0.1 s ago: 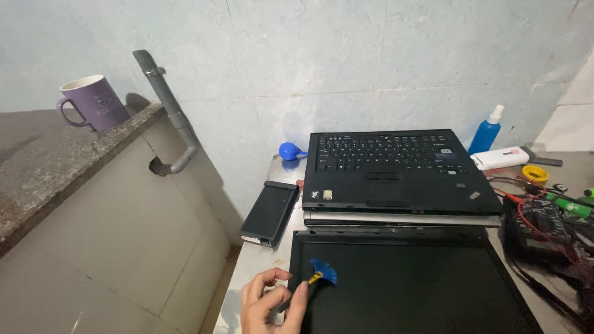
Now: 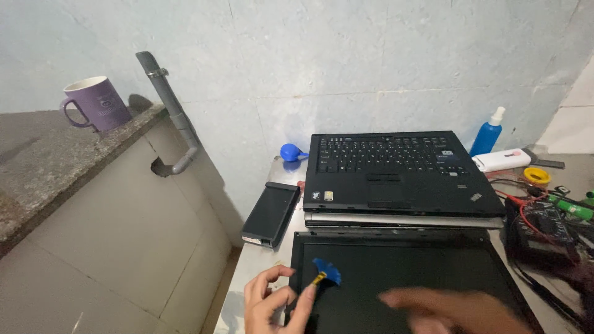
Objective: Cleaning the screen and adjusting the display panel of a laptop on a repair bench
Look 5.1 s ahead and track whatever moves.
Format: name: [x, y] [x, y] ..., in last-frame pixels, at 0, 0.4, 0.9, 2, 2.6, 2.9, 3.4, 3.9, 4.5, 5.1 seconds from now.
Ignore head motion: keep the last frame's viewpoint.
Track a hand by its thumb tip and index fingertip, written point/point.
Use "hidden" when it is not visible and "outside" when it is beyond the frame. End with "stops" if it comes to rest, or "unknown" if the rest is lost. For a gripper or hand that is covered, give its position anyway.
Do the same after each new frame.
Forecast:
small blue-bristled brush: [319, 279] [324, 263] [306, 250] [315, 254] [314, 253] [305, 252] [311, 252] [312, 245] [317, 263] [324, 286]
left hand: [313, 288]/[294, 316] [302, 286]/[300, 288] [292, 242]/[290, 255] [296, 249]/[293, 245] stops
right hand: [397, 308]/[363, 288] [328, 276]/[323, 279] [315, 263]/[309, 260] [319, 254]/[320, 254] [305, 251]/[322, 259] [304, 261]/[324, 264] [307, 253]/[324, 251] [298, 240]/[319, 242] [294, 245]/[312, 247] [296, 273]/[317, 293]

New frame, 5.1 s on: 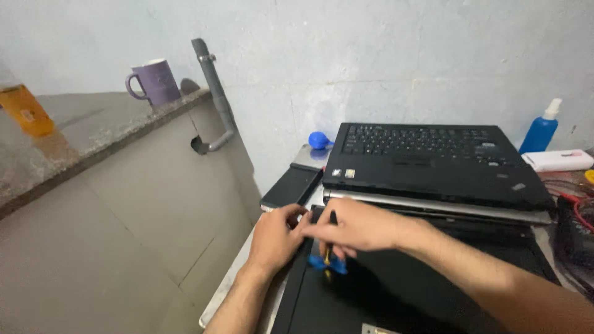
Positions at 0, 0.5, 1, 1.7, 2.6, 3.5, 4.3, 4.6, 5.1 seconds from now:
small blue-bristled brush: [329, 249] [327, 249] [325, 250] [325, 256] [319, 250] hidden [320, 263] [317, 279] [310, 314]
right hand: [302, 230]/[322, 256] [311, 220]/[326, 229] [308, 233]/[319, 254] [300, 248]/[323, 265] [299, 248]/[317, 260] [309, 229]/[321, 227] [298, 243]/[313, 267] [315, 217]/[321, 226] [280, 297]/[304, 326]

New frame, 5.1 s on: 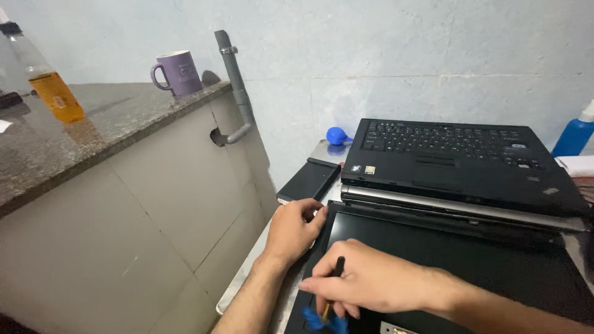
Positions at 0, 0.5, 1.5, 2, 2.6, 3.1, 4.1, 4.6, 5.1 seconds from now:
small blue-bristled brush: [329, 304] [341, 251] [329, 296] [344, 217] [335, 283] [343, 263] [326, 300] [339, 232] [331, 263]
right hand: [300, 285]/[322, 315] [316, 228]/[334, 252] [295, 289]/[320, 316] [327, 206]/[341, 219] [310, 269]/[333, 293] [320, 243]/[339, 268] [295, 282]/[317, 311] [324, 218]/[329, 233] [313, 231]/[324, 243]

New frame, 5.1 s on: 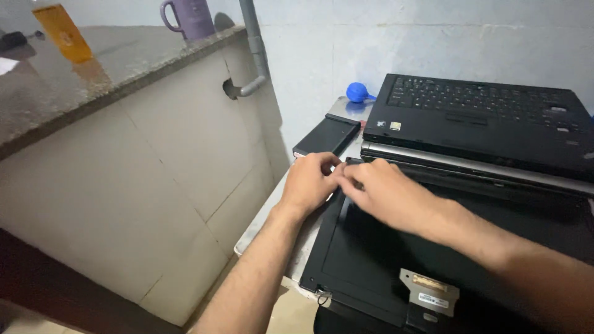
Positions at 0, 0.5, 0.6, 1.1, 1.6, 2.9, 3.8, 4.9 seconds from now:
small blue-bristled brush: [356, 210] [345, 246] [347, 250] [382, 170] [374, 169] hidden [371, 207] [366, 246]
right hand: [338, 179]/[348, 192] [318, 220]/[338, 254] [319, 227]/[338, 258] [359, 155]/[380, 172] [347, 162]/[372, 184] [357, 168]/[363, 180] [348, 184]/[365, 210] [334, 230]/[358, 258]

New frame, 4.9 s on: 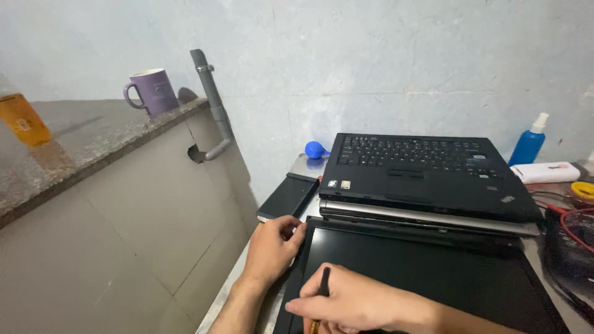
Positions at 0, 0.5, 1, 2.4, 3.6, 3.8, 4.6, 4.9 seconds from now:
small blue-bristled brush: [317, 317] [325, 227] [309, 307] [313, 303] [305, 299] [307, 293] [307, 304] [307, 308]
right hand: [286, 304]/[310, 332] [308, 213]/[328, 230] [281, 297]/[311, 315] [275, 324]/outside [276, 288]/[297, 305] [272, 312]/[302, 331] [294, 247]/[305, 250] [270, 319]/outside

